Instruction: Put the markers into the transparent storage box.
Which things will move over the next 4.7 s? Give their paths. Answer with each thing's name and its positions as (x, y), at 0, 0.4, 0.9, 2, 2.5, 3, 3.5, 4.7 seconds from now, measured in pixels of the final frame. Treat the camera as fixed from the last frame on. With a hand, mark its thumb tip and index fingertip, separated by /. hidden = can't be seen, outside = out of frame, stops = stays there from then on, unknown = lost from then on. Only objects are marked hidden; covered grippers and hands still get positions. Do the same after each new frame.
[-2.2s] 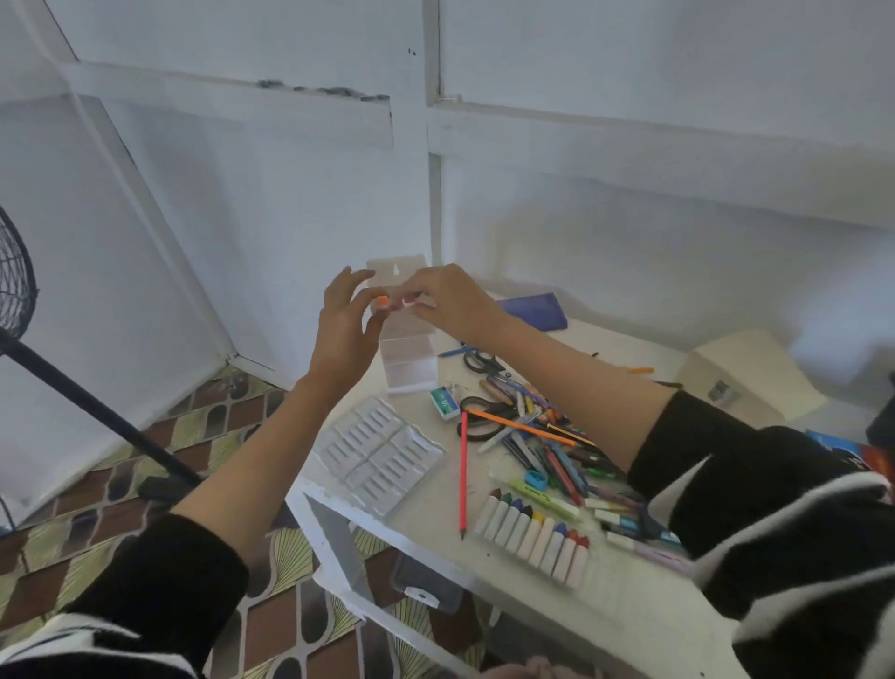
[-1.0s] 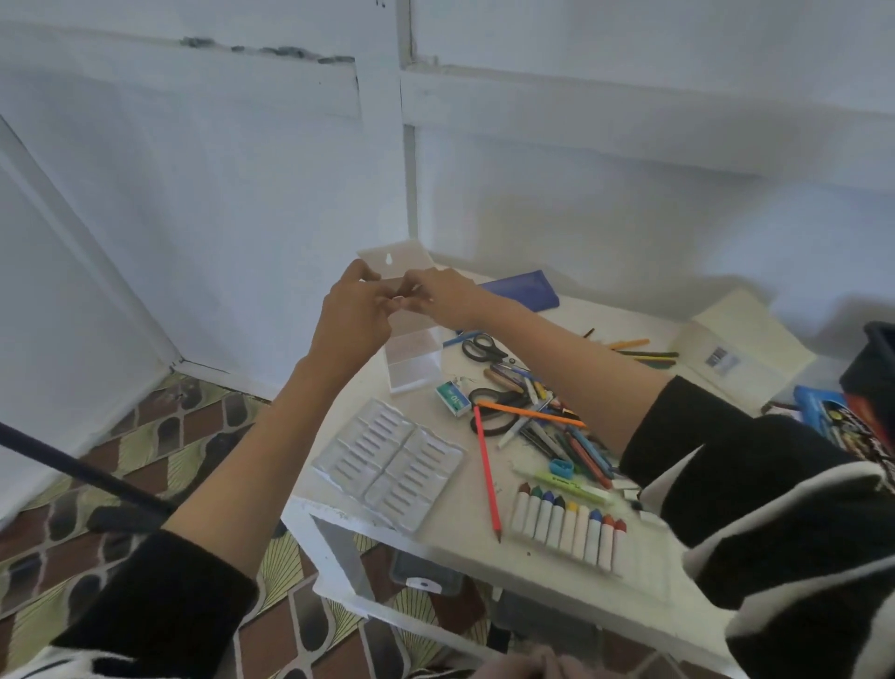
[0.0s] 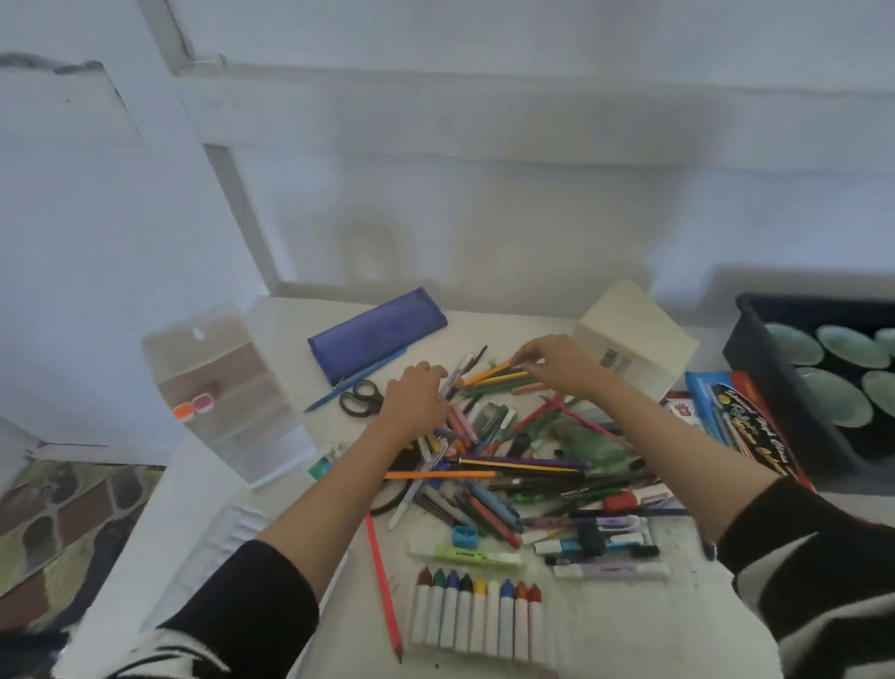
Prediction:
purple-capped marker: (453, 377) (462, 366) (436, 366) (366, 376) (335, 435) (335, 456) (349, 452) (207, 392)
light-blue-capped marker: hidden hidden hidden hidden (393, 426) (394, 429) (419, 460) (248, 381)
left hand: (442, 394)/(443, 371) (459, 382)/(454, 364) (434, 386)/(428, 367) (374, 403)/(367, 403) (356, 434)/(353, 441) (357, 451)/(360, 466) (367, 448)/(365, 465) (232, 412)/(218, 396)
right hand: (526, 363)/(514, 365) (503, 351)/(487, 354) (464, 377)/(461, 367) (438, 434)/(430, 439) (429, 457)/(424, 461) (422, 467)/(425, 460) (429, 431)/(422, 440) (241, 399)/(258, 382)

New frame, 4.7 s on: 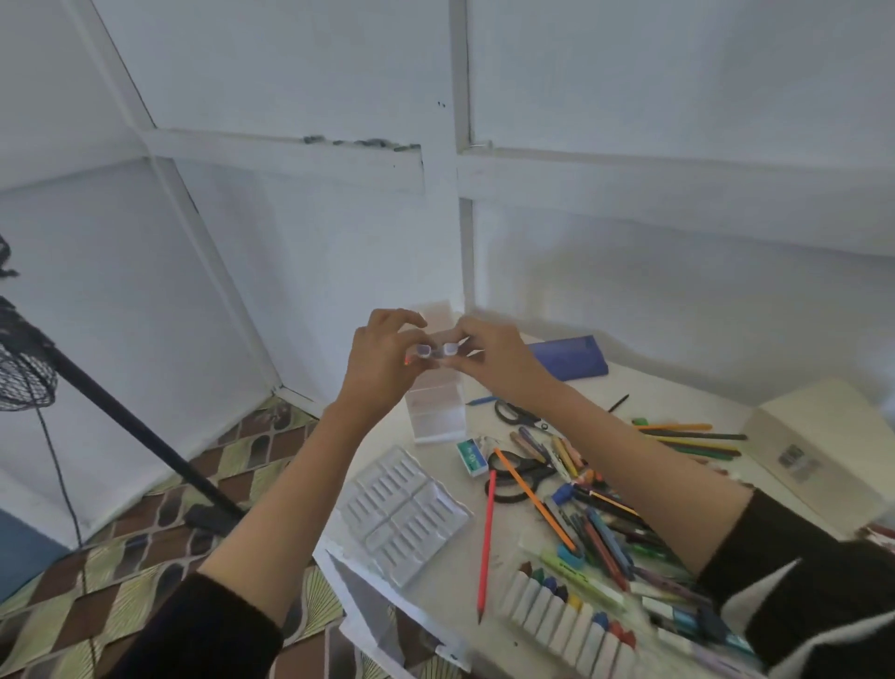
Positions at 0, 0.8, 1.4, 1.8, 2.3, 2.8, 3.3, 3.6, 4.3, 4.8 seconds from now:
ochre-capped paint tube: hidden hidden hidden hidden (621, 420) (640, 411) (670, 604) (647, 660) (637, 678) (636, 675)
left hand: (432, 369)/(428, 355) (420, 352)/(439, 346) (443, 376)/(461, 353) (563, 439)/(575, 448) (534, 448)/(547, 441) (512, 461)/(532, 453) (513, 534)/(515, 523) (526, 616)/(543, 558) (512, 626)/(539, 557) (526, 518)/(537, 500)
right hand: (443, 358)/(456, 351) (448, 367)/(441, 345) (659, 420)/(647, 415) (691, 454)/(671, 452) (633, 411)/(627, 409) (634, 408)/(642, 414) (661, 620)/(657, 586) (641, 674)/(648, 636) outside/(638, 654) (659, 586)/(659, 574)

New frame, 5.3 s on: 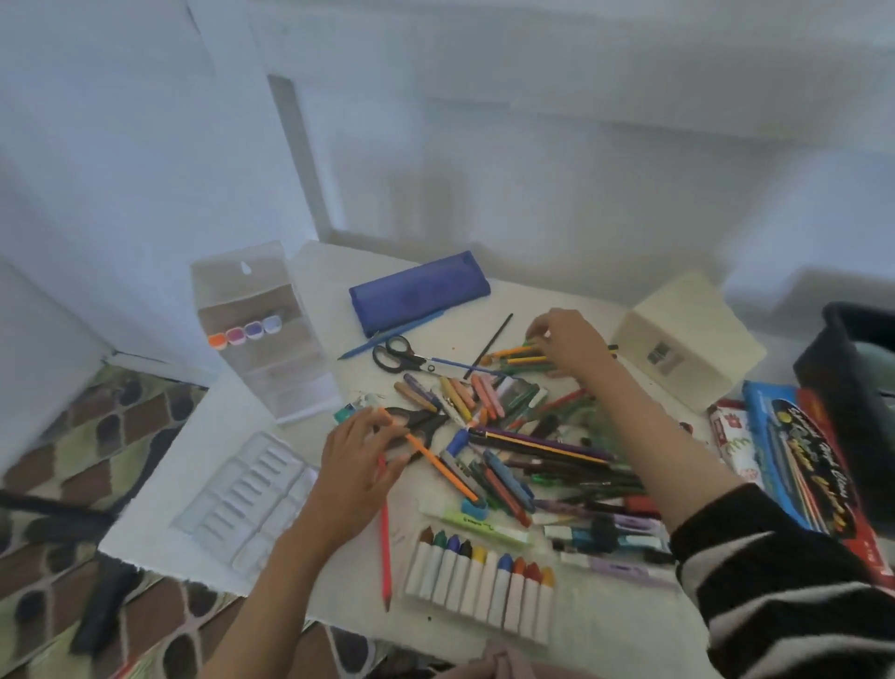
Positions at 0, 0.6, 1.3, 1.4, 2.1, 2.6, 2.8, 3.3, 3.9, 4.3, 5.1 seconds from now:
green-capped paint tube: hidden hidden (549, 476) (561, 549) (556, 613) stops
white-capped paint tube: hidden hidden hidden hidden hidden hidden hidden hidden (494, 356) (499, 327) (569, 589)
left hand: (403, 451)/(406, 431) (412, 457)/(417, 445) (427, 596)/(442, 493) (431, 614)/(449, 497) (426, 626)/(452, 509) (427, 626)/(450, 513) (428, 628)/(449, 514) (423, 648)/(448, 513) (401, 523)/(412, 492) (403, 528)/(408, 495) (427, 620)/(444, 519)
right hand: (543, 334)/(529, 337) (540, 342)/(534, 341) (540, 470)/(555, 454) (548, 530)/(565, 512) (547, 603)/(562, 578) (552, 583)/(569, 583) (550, 592)/(566, 578) (549, 595)/(568, 573) (516, 349)/(499, 340) (495, 359)/(497, 349) (585, 569)/(584, 574)

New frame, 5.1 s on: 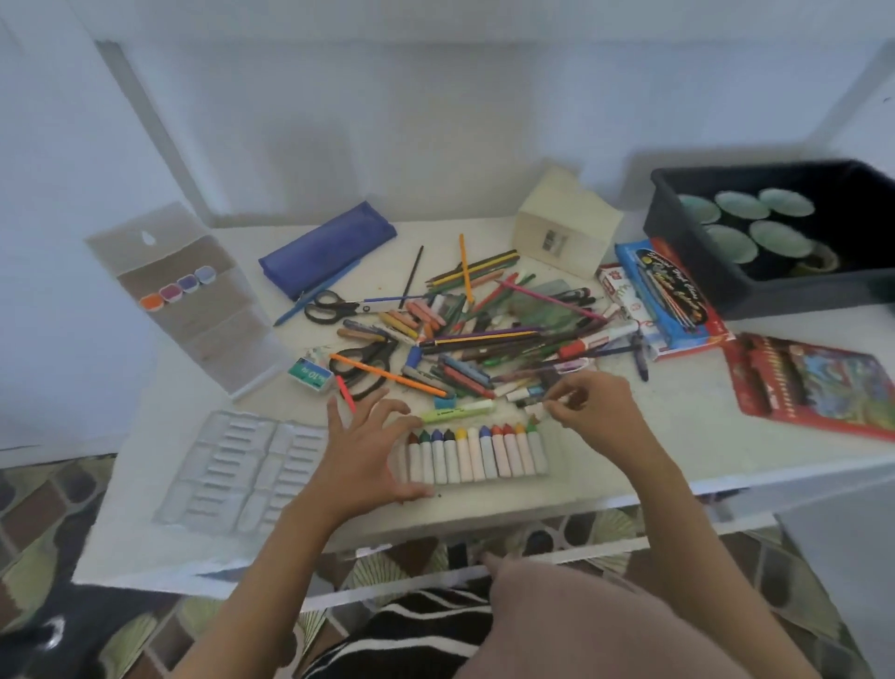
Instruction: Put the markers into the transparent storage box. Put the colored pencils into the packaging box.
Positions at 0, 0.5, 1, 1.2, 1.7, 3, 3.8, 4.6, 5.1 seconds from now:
ochre-capped paint tube: (524, 449) (524, 449) (524, 449) (524, 449) (524, 449) (524, 449) (524, 449) (535, 421) (526, 419)
green-capped paint tube: (537, 448) (537, 448) (537, 448) (537, 448) (537, 448) (537, 448) (537, 448) (548, 418) (540, 415)
white-capped paint tube: (540, 407) (550, 442) (551, 449) (551, 448) (570, 448) (570, 448) (570, 448) (570, 421) (561, 415)
clear tray of paint tubes: (481, 455) (481, 455) (479, 453) (479, 454) (478, 453) (493, 453) (502, 441) (507, 424) (498, 424)
blue and red watercolor box: (670, 294) (670, 294) (670, 294) (670, 294) (670, 294) (611, 325) (638, 397) (628, 398) (629, 402)
left hand: (439, 488)/(424, 420) (436, 492)/(423, 418) (440, 493)/(425, 417) (443, 492)/(425, 418) (454, 452)/(433, 402) (495, 492)/(480, 413) (510, 474)/(502, 409) (517, 463)/(502, 389) (508, 459)/(500, 390)
right hand: (546, 403)/(547, 406) (548, 446)/(553, 433) (543, 445)/(541, 421) (546, 442)/(543, 422) (633, 374)/(631, 367) (622, 386)/(648, 307) (687, 448)/(640, 368) (681, 448)/(619, 369) (678, 447)/(614, 370)

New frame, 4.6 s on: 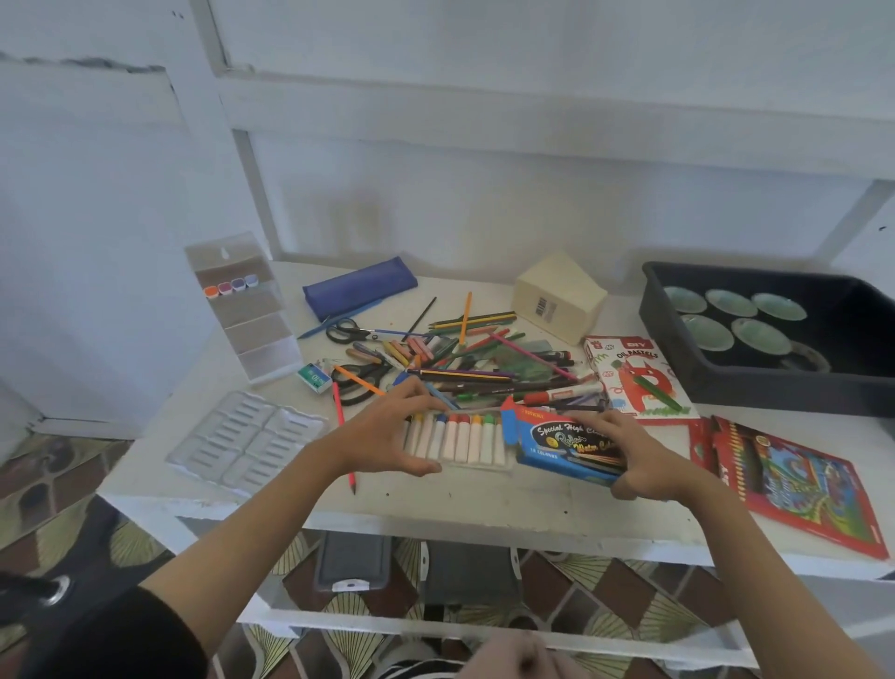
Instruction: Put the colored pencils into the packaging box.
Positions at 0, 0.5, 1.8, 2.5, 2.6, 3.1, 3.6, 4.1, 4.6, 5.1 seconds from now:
clear tray of paint tubes: (452, 438) (448, 440) (442, 470) hidden hidden hidden hidden hidden hidden hidden
blue and red watercolor box: (578, 448) (579, 453) (545, 484) (483, 403) (467, 396) (433, 414) (418, 409) (393, 399) (395, 398) (404, 415)
thin blue paintbrush: (400, 333) (400, 333) (400, 333) (400, 333) (400, 333) (400, 333) (400, 333) (386, 332) (410, 265) (413, 290)
left hand: (445, 465)/(454, 407) (444, 465)/(454, 409) (442, 497)/(434, 426) (440, 372)/(432, 354) (425, 356)/(419, 341) (417, 375)/(402, 352) (387, 369)/(385, 348) (362, 362)/(369, 335) (363, 365)/(375, 344) (370, 389)/(390, 363)
right hand: (607, 495)/(568, 417) (606, 494)/(563, 417) (572, 523)/(538, 439) (481, 454)/(495, 371) (457, 445)/(477, 362) (433, 427)/(436, 379) (447, 357)/(431, 349) (396, 329)/(400, 331) (408, 264)/(406, 251) (414, 275)/(418, 247)

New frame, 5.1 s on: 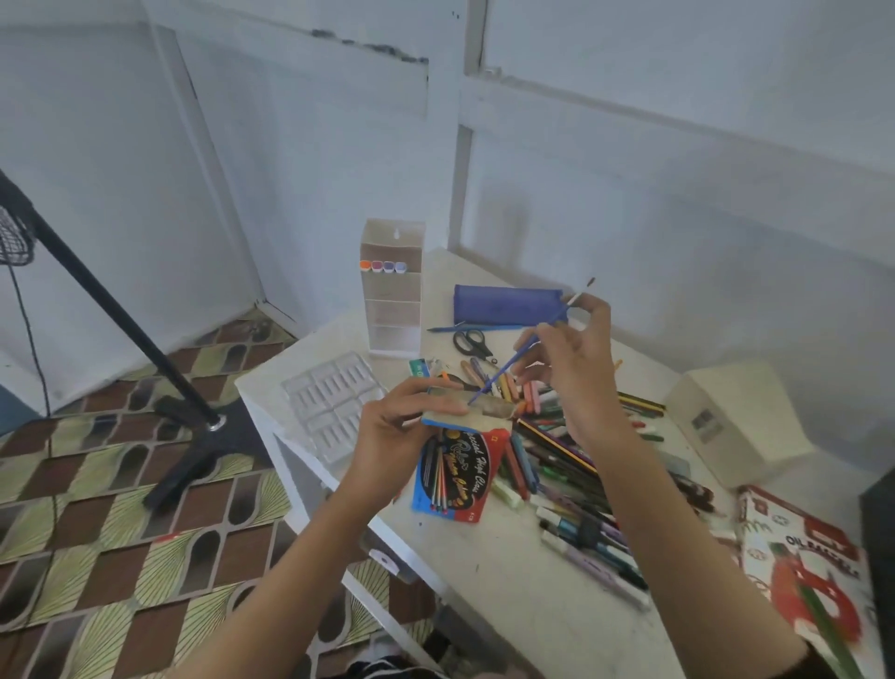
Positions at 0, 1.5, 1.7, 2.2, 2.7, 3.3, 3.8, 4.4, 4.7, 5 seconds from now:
blue and red watercolor box: (459, 468) (456, 471) (459, 465) (457, 470) (455, 467) (456, 463) (457, 464) (467, 466) (584, 438) (759, 593)
left hand: (442, 421)/(466, 409) (454, 417)/(469, 407) (442, 404)/(463, 397) (441, 409)/(453, 401) (439, 408)/(446, 384) (443, 403)/(450, 386) (442, 405)/(449, 390) (448, 405)/(466, 389) (557, 357)/(560, 347) (753, 495)/(784, 463)
right hand: (542, 328)/(560, 300) (484, 428)/(479, 402) (497, 420)/(494, 388) (495, 419)/(486, 397) (493, 426)/(491, 386) (493, 421)/(493, 388) (494, 424)/(492, 392) (508, 422)/(509, 383) (606, 437)/(624, 405) (798, 603)/(834, 566)

